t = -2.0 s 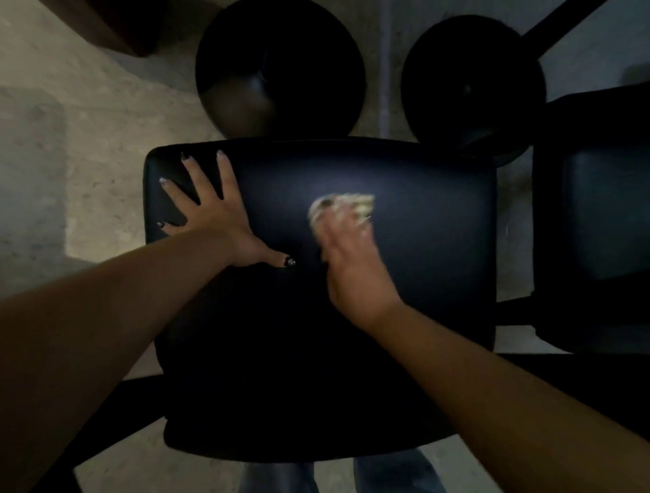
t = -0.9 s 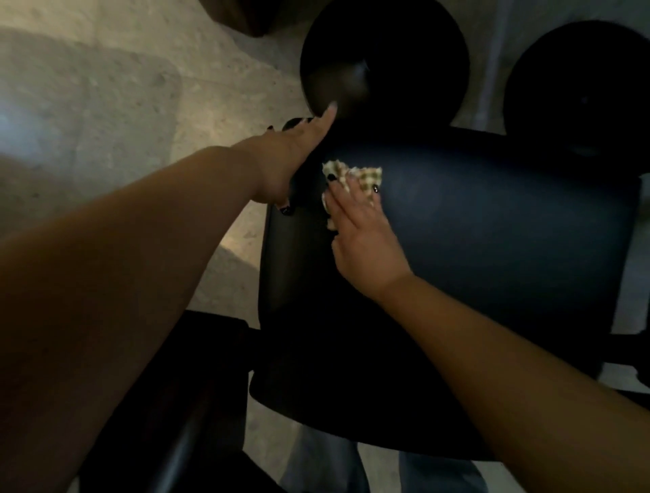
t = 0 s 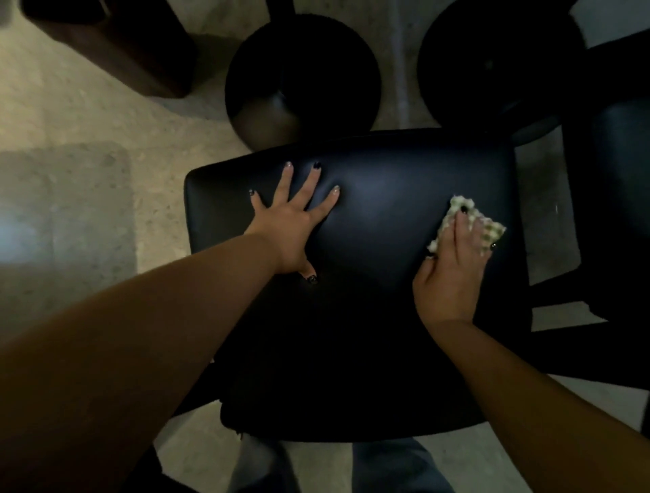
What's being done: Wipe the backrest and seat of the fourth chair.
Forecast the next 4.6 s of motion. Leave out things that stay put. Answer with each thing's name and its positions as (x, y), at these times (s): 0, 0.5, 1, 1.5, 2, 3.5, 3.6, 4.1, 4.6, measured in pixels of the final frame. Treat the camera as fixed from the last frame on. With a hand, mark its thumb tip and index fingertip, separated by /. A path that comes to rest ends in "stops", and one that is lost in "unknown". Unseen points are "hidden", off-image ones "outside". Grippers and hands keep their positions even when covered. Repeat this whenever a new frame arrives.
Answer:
green and cream checkered cloth: (468, 224) (464, 226) (495, 284) (502, 264) (509, 318) (405, 312) (385, 277) (346, 310) (267, 410)
left hand: (313, 278)/(332, 186) (315, 277)/(336, 185) (342, 225)/(414, 176) (347, 226)/(428, 203) (345, 228)/(427, 205) (344, 226)/(426, 204) (345, 226)/(426, 204) (340, 227)/(426, 205) (337, 228)/(427, 208)
right hand: (433, 263)/(449, 221) (426, 253)/(459, 214) (462, 289)/(504, 273) (446, 264)/(491, 250) (466, 283)/(513, 304) (363, 292)/(399, 315) (349, 278)/(389, 279) (313, 282)/(354, 309) (278, 354)/(280, 385)

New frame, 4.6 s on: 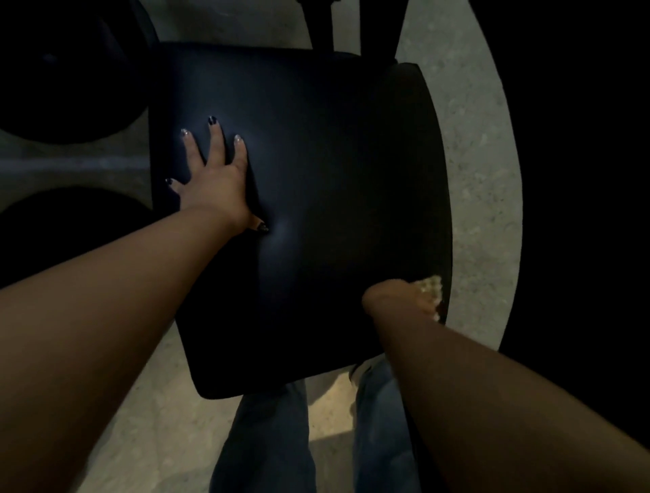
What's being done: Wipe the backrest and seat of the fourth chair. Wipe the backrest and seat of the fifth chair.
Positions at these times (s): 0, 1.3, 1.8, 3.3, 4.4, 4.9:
green and cream checkered cloth: (429, 295) (279, 143) (259, 62) (233, 211) hidden hidden
left hand: (263, 232)/(242, 140) (190, 228)/(145, 212) (188, 232)/(145, 213) (175, 266)/(159, 235) unknown
right hand: (382, 289)/(407, 285) (292, 176)/(276, 153) (269, 93)/(259, 65) (227, 187)/(220, 176) unknown

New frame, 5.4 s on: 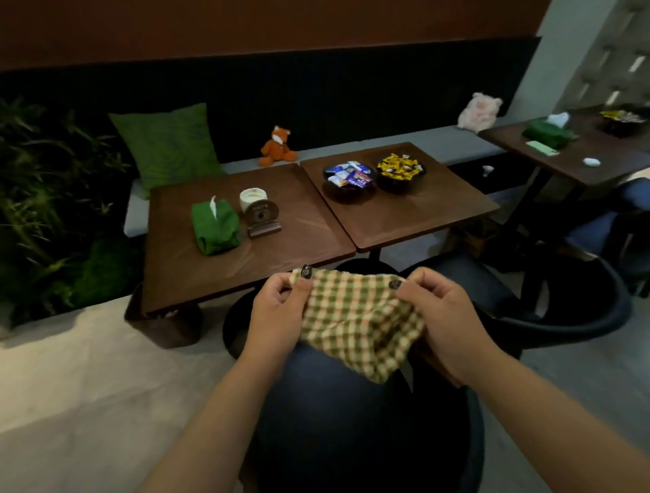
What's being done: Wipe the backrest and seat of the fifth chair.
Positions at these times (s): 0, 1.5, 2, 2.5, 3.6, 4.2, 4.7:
green and cream checkered cloth: (355, 320) outside (542, 157) (481, 184) (492, 221) (453, 296) (403, 330)
left hand: (304, 275)/(310, 280) outside unknown

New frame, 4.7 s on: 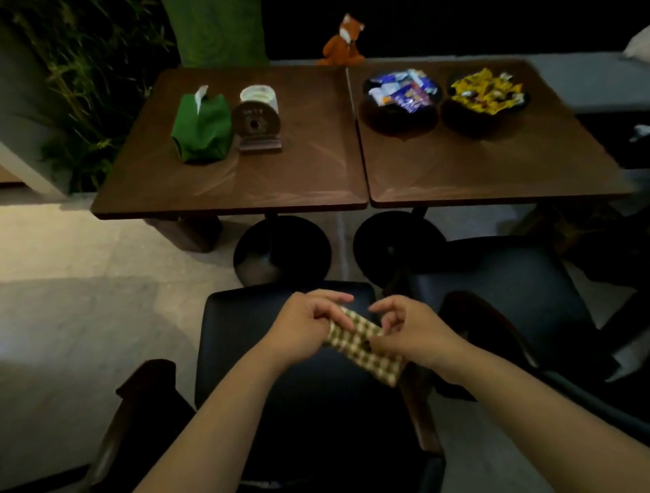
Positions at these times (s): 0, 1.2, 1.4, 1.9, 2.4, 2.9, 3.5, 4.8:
green and cream checkered cloth: (364, 344) (353, 286) (319, 286) (246, 291) (245, 308) (373, 322) (284, 331) (346, 331)
left hand: (321, 327)/(355, 328) (238, 318)/(240, 289) (218, 324)/(203, 302) (199, 322)/(207, 320) (214, 290)/(220, 290) (277, 360)/(288, 334) (217, 317)/(223, 316) (258, 347)/(268, 315)
right hand: (368, 346)/(367, 321) (345, 296)/(358, 288) (310, 298)/(323, 286) (238, 307)/(252, 290) (253, 303)/(252, 308) (366, 333)/(373, 327) (274, 338)/(283, 333) (338, 347)/(348, 338)

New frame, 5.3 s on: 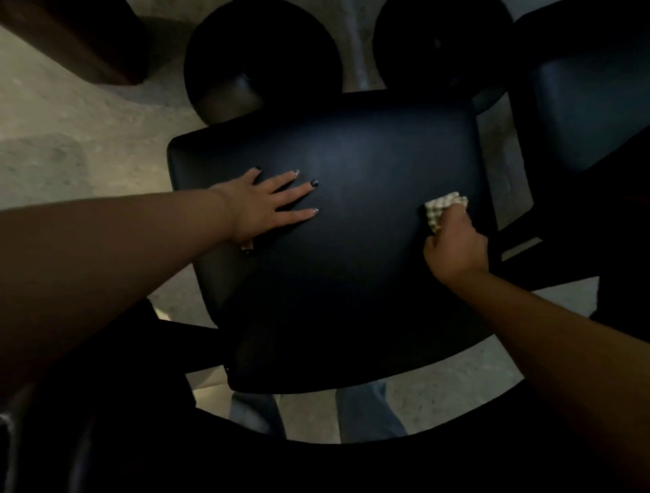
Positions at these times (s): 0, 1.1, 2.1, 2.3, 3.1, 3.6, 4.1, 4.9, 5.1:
green and cream checkered cloth: (444, 210) (226, 273) (359, 323) (319, 318) (295, 112) (347, 88) (165, 120) hidden hidden
left hand: (252, 246)/(314, 202) (209, 265)/(226, 194) (205, 264)/(226, 202) (183, 277)/(191, 206) (233, 254)/(194, 178) (235, 252)/(193, 179) (218, 245)/(199, 180) unknown
right hand: (434, 236)/(447, 218) (239, 287)/(236, 280) (328, 342)/(355, 332) (289, 328)/(309, 323) (296, 134)/(310, 118) (354, 97)/(363, 93) (187, 131)/(168, 126) unknown

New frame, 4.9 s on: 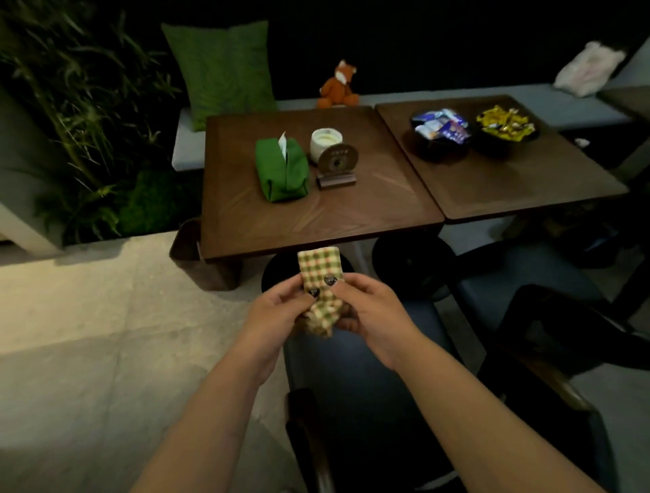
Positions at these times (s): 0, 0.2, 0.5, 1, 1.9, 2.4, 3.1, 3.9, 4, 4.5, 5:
green and cream checkered cloth: (321, 288) (381, 300) (578, 329) (604, 423) (528, 355) (514, 332) outside hidden hidden outside outside
black padded chair with wooden arms: (376, 407) (376, 407) (376, 407) (380, 409) (366, 361) (371, 344) (649, 414) hidden hidden hidden hidden
left hand: (317, 294)/(322, 273) (371, 328)/(364, 281) (497, 346)/(472, 309) (540, 424)/(521, 401) (523, 438)/(472, 377) (496, 396)/(474, 372) outside unknown
right hand: (330, 286)/(323, 284) (389, 292)/(378, 295) (575, 314)/(584, 309) (572, 450)/(577, 434) (496, 371)/(499, 362) (501, 342)/(514, 337) outside unknown

